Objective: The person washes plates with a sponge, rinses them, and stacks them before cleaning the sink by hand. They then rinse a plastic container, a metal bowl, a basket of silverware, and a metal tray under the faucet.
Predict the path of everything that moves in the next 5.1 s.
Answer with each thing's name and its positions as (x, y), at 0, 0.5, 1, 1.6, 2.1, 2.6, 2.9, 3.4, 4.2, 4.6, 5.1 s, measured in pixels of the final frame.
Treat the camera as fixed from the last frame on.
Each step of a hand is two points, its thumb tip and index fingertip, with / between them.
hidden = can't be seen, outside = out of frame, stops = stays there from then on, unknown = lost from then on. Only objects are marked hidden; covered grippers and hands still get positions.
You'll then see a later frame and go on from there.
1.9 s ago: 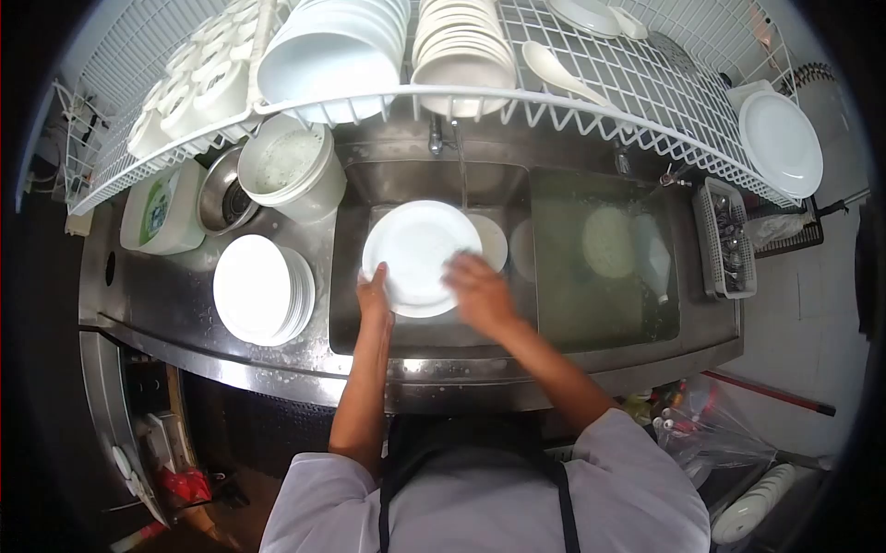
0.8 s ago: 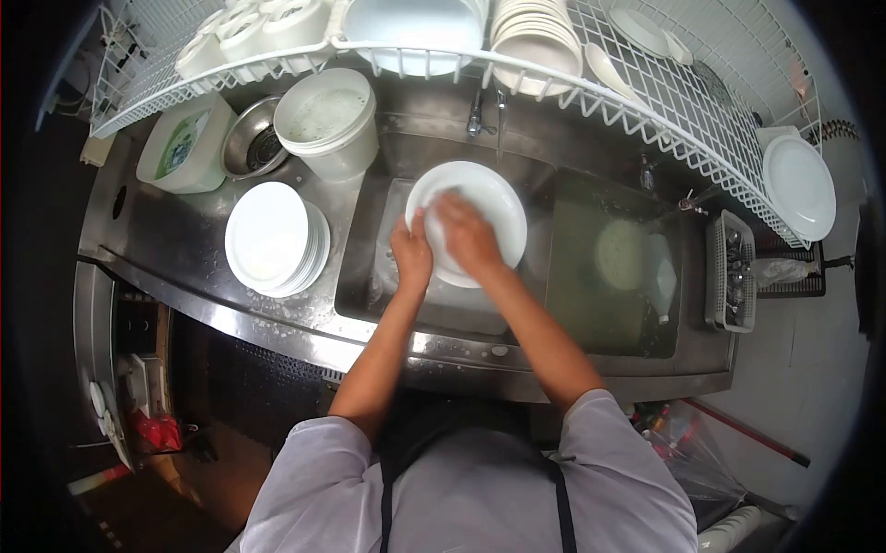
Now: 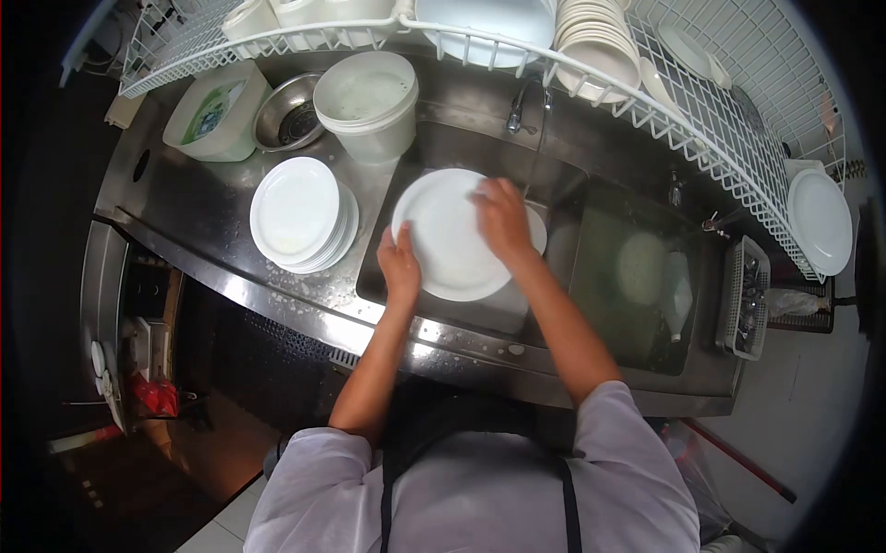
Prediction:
white round plate: (455, 235) (345, 220) (295, 205) stops
white round plate: (534, 231) (534, 231) (534, 231) (517, 231) (533, 219) (520, 252) (538, 267) (517, 249) (491, 236) (510, 251) (505, 241)
blue-green sponge: (480, 194) (508, 229) (534, 291) (533, 286) (539, 283) (496, 269) (488, 232) (462, 225) (546, 237) (560, 236) (577, 235)
left hand: (400, 223)/(401, 224) (288, 237)/(281, 246) (309, 218)/(302, 237) (492, 229)/(478, 230) (515, 213)/(507, 208) (454, 247)/(452, 252) (474, 250)/(473, 256) (454, 231)/(464, 237) (449, 231)/(445, 225) (476, 229)/(482, 246) (469, 229)/(474, 229)
right hand: (481, 211)/(472, 203) (513, 234)/(507, 224) (538, 294)/(534, 289) (541, 293)/(534, 283) (541, 287)/(539, 277) (498, 274)/(500, 263) (493, 239)/(496, 226) (464, 245)/(463, 210) (547, 245)/(543, 226) (525, 248)/(499, 226) (594, 227)/(580, 199)

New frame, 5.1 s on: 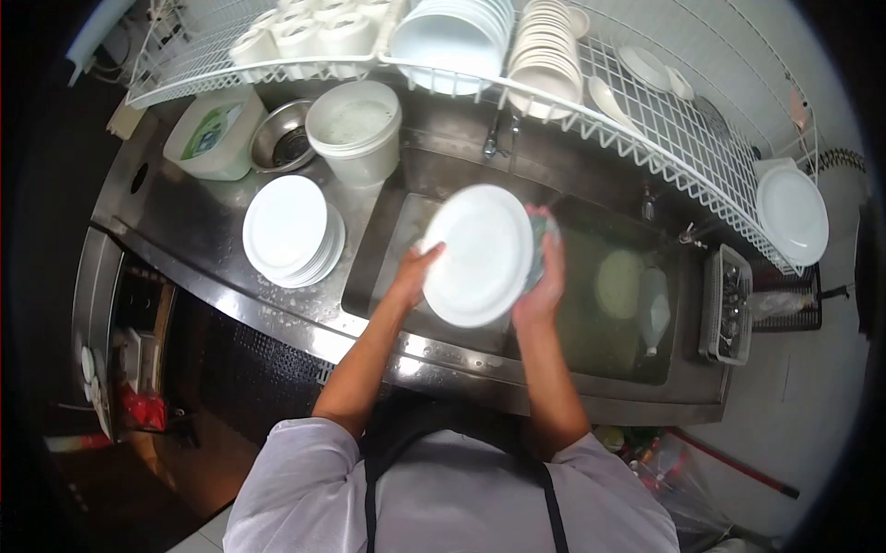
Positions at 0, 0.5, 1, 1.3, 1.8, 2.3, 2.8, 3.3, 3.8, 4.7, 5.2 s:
white round plate: (478, 256) (389, 260) (291, 229) (281, 231) (289, 220) stops
white round plate: (498, 256) (498, 256) (498, 256) (498, 256) (498, 256) (498, 256) (492, 258) (506, 242) (461, 252) (471, 266) (447, 256)
blue-green sponge: (539, 243) (405, 202) (346, 108) (370, 122) (418, 152) (503, 294) (504, 291) (509, 281) (443, 252) (423, 225) (511, 248)
left hand: (443, 244)/(449, 245) (344, 246)/(353, 256) (245, 247)/(247, 251) (240, 257)/(237, 262) (299, 240)/(277, 229) (464, 255)/(457, 254) (469, 247)/(457, 252) (493, 240)/(486, 235) (421, 239)/(429, 249) (436, 240)/(434, 244) (424, 232)/(423, 226)
right hand: (553, 234)/(541, 211) (411, 198)/(395, 181) (342, 106)/(347, 95) (380, 127)/(380, 118) (424, 157)/(419, 134) (511, 300)/(507, 283) (514, 297)/(509, 282) (517, 290)/(516, 270) (444, 273)/(435, 254) (476, 225)/(456, 213) (527, 239)/(523, 222)

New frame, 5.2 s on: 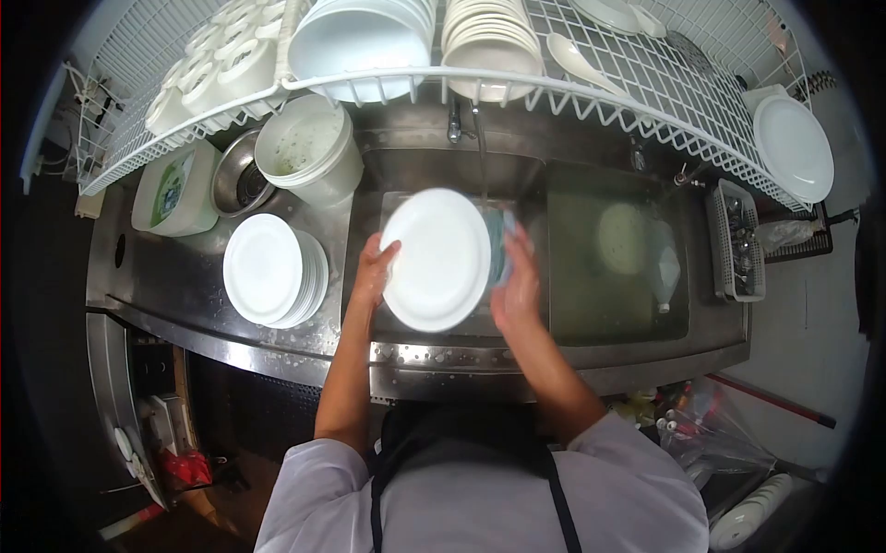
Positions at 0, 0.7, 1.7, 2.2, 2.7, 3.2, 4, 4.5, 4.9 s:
white round plate: (435, 260) (254, 282) (261, 268) stops
white round plate: (480, 241) (480, 241) (480, 241) (480, 241) (480, 241) (480, 241) (490, 219) (481, 266) (434, 271)
blue-green sponge: (498, 247) (461, 291) (507, 299) (508, 297) (509, 296) (510, 303) (507, 298) (460, 236) (434, 230)
yellow food scrap: hidden (496, 246) (388, 346) (329, 399) (322, 538) hidden hidden hidden hidden
left hand: (403, 243)/(401, 236) (226, 315)/(223, 320) (501, 257)/(501, 253) (333, 380)/(324, 371) (303, 431)/(299, 428) (448, 256)/(444, 256) (479, 225)/(466, 224) (434, 254)/(436, 259) (384, 265)/(394, 275)
right hand: (513, 235)/(505, 215) (468, 271)/(454, 268) (510, 294)/(509, 290) (510, 290)/(508, 286) (509, 292)/(508, 287) (511, 298)/(511, 295) (510, 295)/(513, 293) (456, 240)/(462, 228) (433, 245)/(436, 234)

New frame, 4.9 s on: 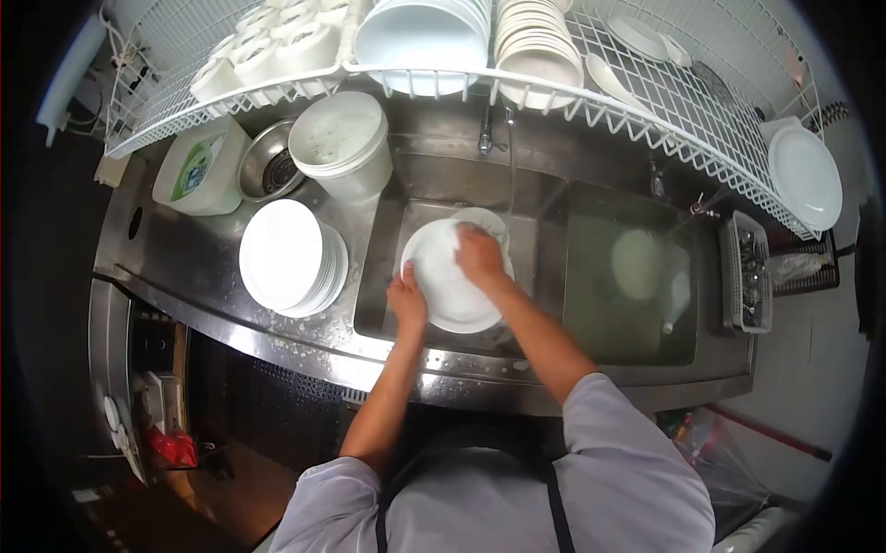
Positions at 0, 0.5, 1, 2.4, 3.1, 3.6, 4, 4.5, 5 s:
white round plate: (454, 275) (475, 274) (484, 289) (360, 240) (280, 257) stops
white round plate: (485, 224) (485, 224) (485, 224) (485, 224) (485, 224) (485, 224) (485, 224) (495, 236) (492, 268)
blue-green sponge: (458, 235) (428, 238) (480, 215) (411, 256) (451, 218) (477, 194) (526, 300) (534, 282) (497, 251)
left hand: (406, 264)/(415, 275) (418, 259)/(423, 260) (466, 271)/(464, 271) (310, 241)/(304, 231) (252, 284)/(238, 289) (338, 244)/(334, 231) (457, 262)/(452, 263) (485, 250)/(479, 253) (461, 266)/(460, 274)
right hand: (456, 249)/(460, 239) (437, 249)/(439, 223) (530, 224)/(514, 213) (378, 267)/(356, 254) (351, 154)/(352, 143) (448, 188)/(448, 164) (523, 300)/(517, 283) (535, 280)/(531, 262) (500, 263)/(505, 240)

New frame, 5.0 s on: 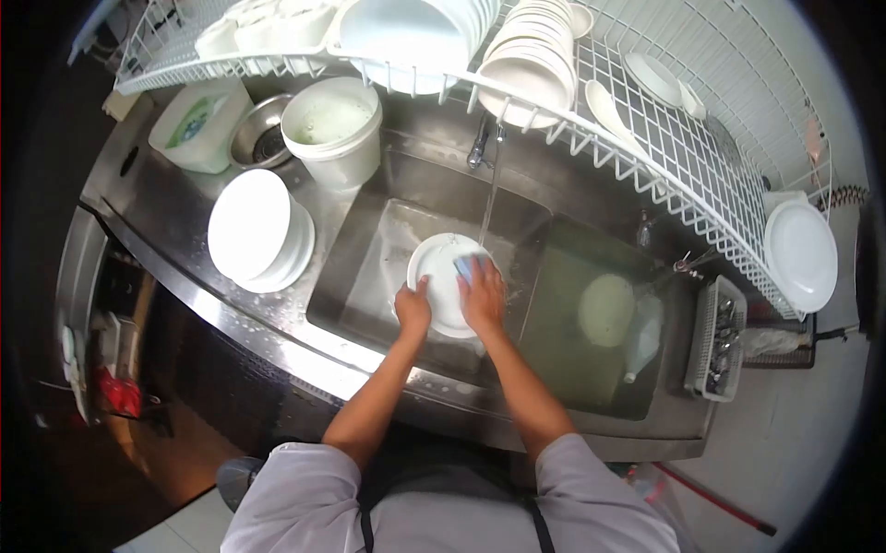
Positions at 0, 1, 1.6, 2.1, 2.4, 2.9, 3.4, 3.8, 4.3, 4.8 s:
white round plate: (454, 285) (443, 280) (430, 284) (254, 226) (236, 240) (256, 228) stops
blue-green sponge: (467, 268) (387, 252) (353, 186) (326, 129) (336, 124) stops
left hand: (422, 276)/(421, 283) (389, 258)/(395, 272) (390, 260)/(399, 275) (215, 244)/(215, 244) (204, 263)/(203, 260) (226, 278)/(213, 272) (254, 290)/(238, 283) stops
right hand: (462, 281)/(473, 259) (400, 269)/(399, 241) (426, 272)/(401, 256) (344, 103)/(344, 98) (499, 152)/(502, 150) (414, 274)/(417, 258) (426, 287)/(428, 286) stops

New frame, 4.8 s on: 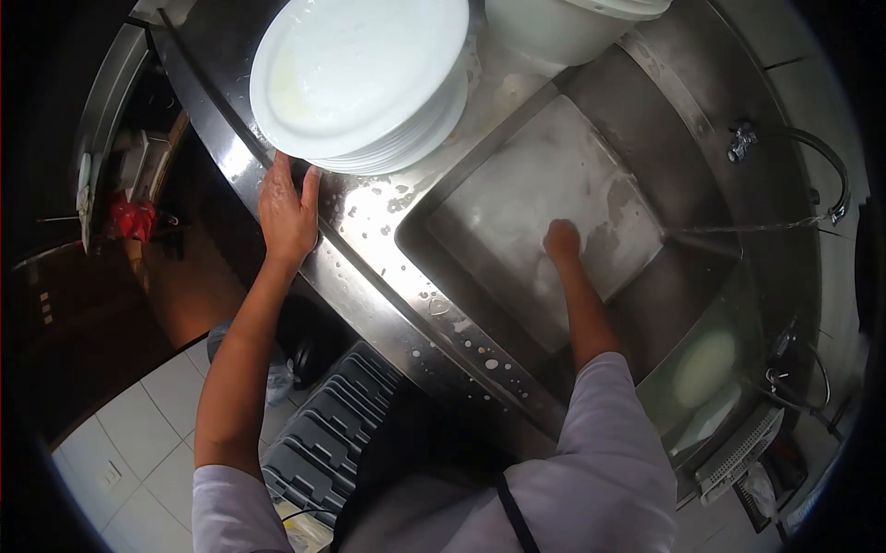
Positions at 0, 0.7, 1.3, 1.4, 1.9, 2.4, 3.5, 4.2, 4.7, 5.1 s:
left hand: (314, 168)/(288, 144) (314, 168)/(289, 143) (299, 175)/(264, 150) (294, 181)/(261, 156) (298, 176)/(267, 149) (306, 169)/(279, 146) (308, 168)/(282, 144) (310, 167)/(283, 144) (311, 166)/(284, 145) (310, 165)/(291, 142)
right hand: (552, 234)/(553, 233) (555, 229)/(563, 227) (562, 221)/(568, 219) (559, 226)/(564, 225) (562, 228)/(563, 227) (555, 233)/(560, 232) (553, 228)/(562, 225) (552, 236)/(558, 237) (552, 232)/(555, 234) (557, 225)/(557, 228)

